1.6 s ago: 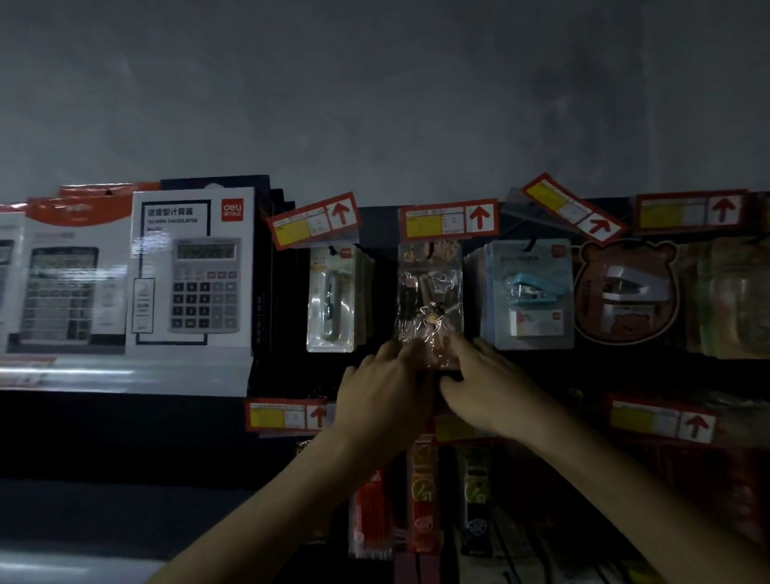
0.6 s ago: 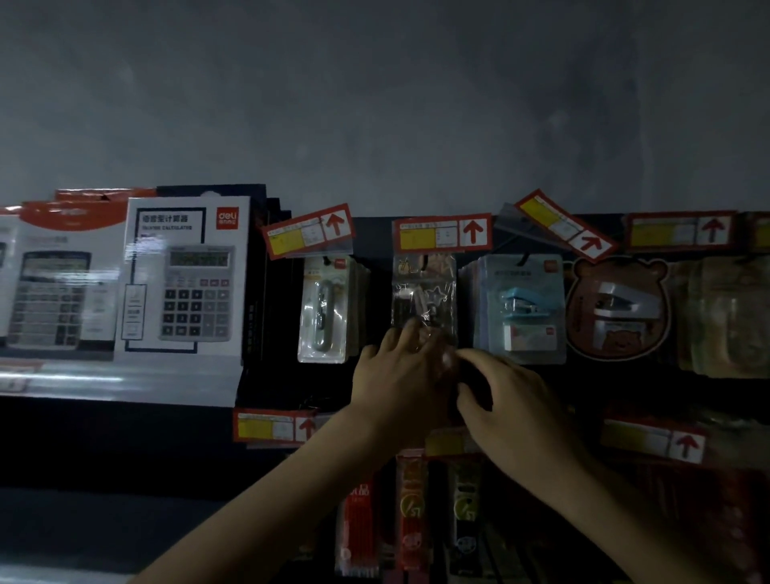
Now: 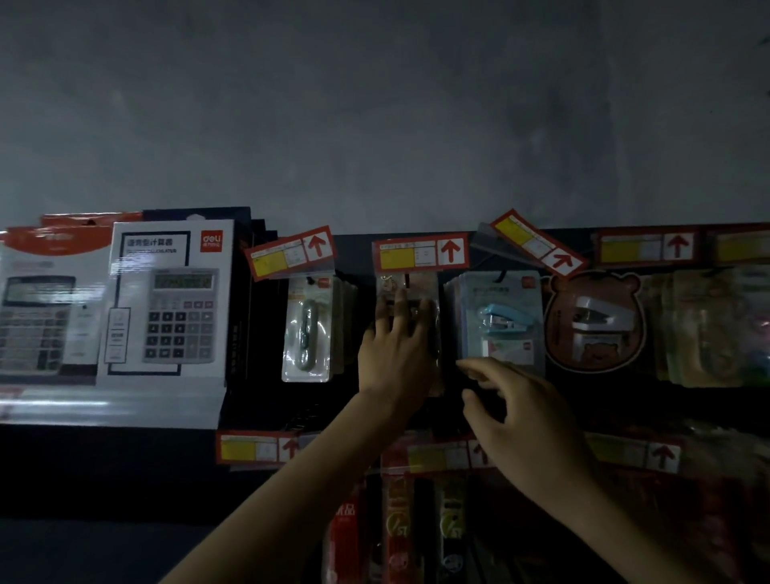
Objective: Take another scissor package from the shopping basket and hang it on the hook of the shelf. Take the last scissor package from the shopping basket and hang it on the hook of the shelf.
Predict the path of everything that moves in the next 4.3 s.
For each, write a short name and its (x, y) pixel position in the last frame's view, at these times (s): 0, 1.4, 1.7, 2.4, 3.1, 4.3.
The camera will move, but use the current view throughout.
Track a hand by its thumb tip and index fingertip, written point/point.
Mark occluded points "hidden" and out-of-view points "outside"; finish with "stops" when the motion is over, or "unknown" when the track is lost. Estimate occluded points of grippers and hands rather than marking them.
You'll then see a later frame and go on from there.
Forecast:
pink scissors package: (408, 330) (390, 346) stops
right hand: (463, 387)/(453, 356) outside unknown

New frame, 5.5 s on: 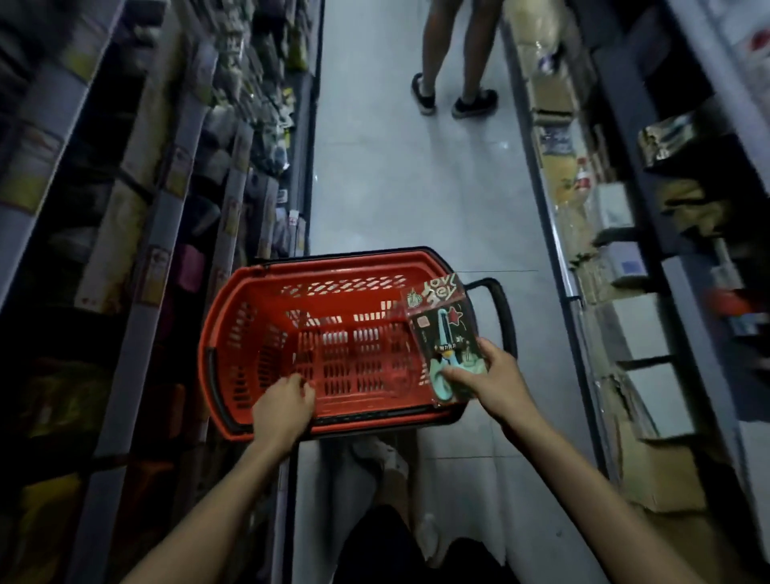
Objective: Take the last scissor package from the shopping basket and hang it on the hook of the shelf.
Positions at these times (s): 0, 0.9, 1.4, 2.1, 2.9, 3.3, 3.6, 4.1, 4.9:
left hand: (308, 385)/(302, 396) outside unknown
right hand: (443, 373)/(452, 350) outside unknown

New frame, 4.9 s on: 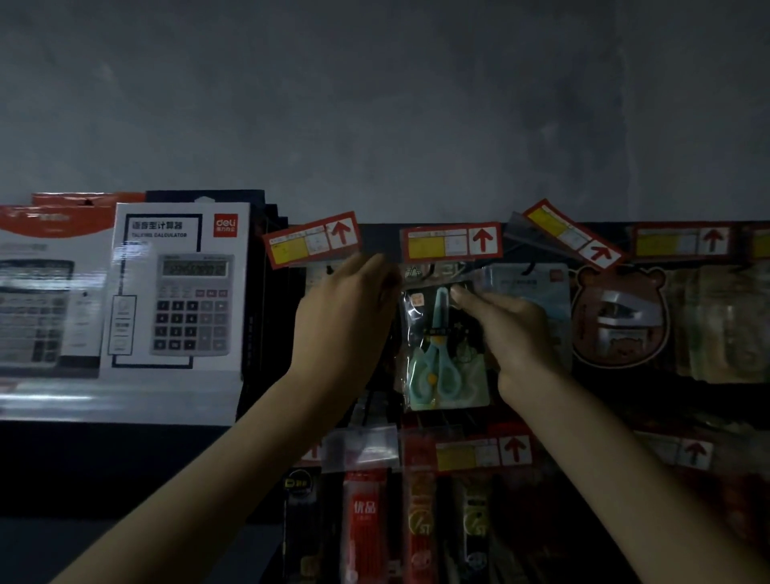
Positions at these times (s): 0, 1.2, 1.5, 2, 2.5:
mint green scissors package: (443, 335) (429, 327) stops
left hand: (396, 282)/(394, 276) (419, 367)/(397, 357) (419, 371)/(399, 358) (437, 396)/(429, 365) (432, 405)/(422, 376)
right hand: (453, 288)/(453, 297) (451, 374)/(447, 350) (450, 376)/(447, 343) (449, 406)/(444, 348) (445, 397)/(442, 355)

